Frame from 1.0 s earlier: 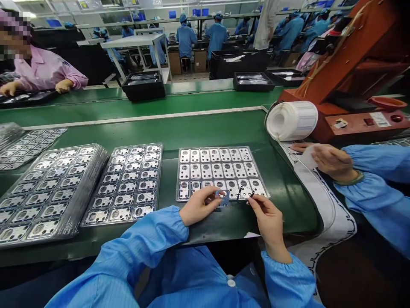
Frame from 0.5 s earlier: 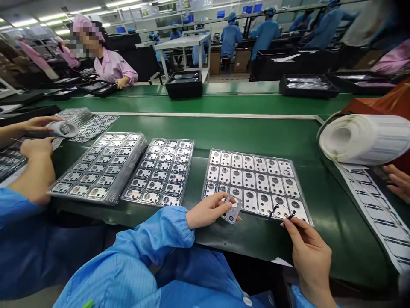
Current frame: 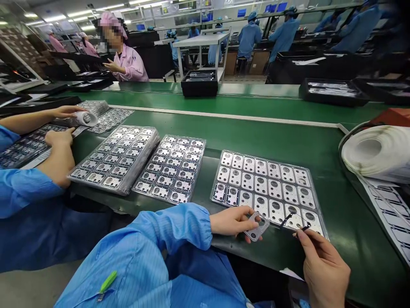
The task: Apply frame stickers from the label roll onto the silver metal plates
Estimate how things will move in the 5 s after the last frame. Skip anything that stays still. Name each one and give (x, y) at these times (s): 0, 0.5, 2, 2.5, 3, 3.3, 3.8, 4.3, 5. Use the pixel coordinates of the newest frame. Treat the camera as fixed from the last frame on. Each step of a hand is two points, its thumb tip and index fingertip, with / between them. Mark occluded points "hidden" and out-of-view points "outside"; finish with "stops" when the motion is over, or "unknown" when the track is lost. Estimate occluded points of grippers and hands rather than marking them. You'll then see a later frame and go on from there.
silver metal plate: (256, 226) hidden (244, 205) (267, 220) (268, 221) stops
black frame sticker: (293, 224) (292, 224) (289, 219) (279, 227) (272, 224) stops
left hand: (260, 225)/(258, 223) (219, 172)/(217, 177) (246, 192)/(244, 200) (270, 217)/(268, 218) (266, 210)/(271, 219) (266, 210)/(271, 219) (269, 215)/(271, 219) (264, 210)/(271, 219) (267, 204)/(274, 221)
right hand: (296, 232)/(301, 230) (296, 232)/(301, 230) (296, 227)/(296, 225) (285, 234)/(285, 232) (278, 233)/(277, 231) (278, 233)/(277, 231) stops

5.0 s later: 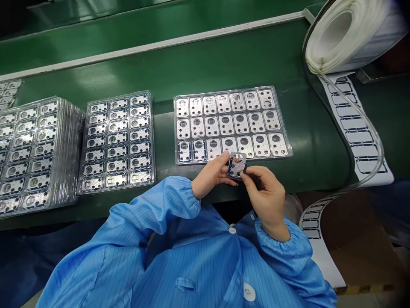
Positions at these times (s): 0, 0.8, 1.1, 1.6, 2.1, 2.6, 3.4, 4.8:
left hand: (230, 149)/(241, 161) (243, 172)/(240, 161) (244, 171)/(241, 161) (244, 172)/(240, 161) (242, 174)/(237, 160) (243, 175)/(237, 161) (245, 177)/(238, 162) (248, 178)/(237, 170)
right hand: (244, 174)/(242, 173) (246, 173)/(243, 172) (244, 173)/(242, 170) (245, 172)/(241, 169) (247, 179)/(239, 170) (254, 181)/(241, 169) (251, 182)/(239, 170) (254, 178)/(242, 164)

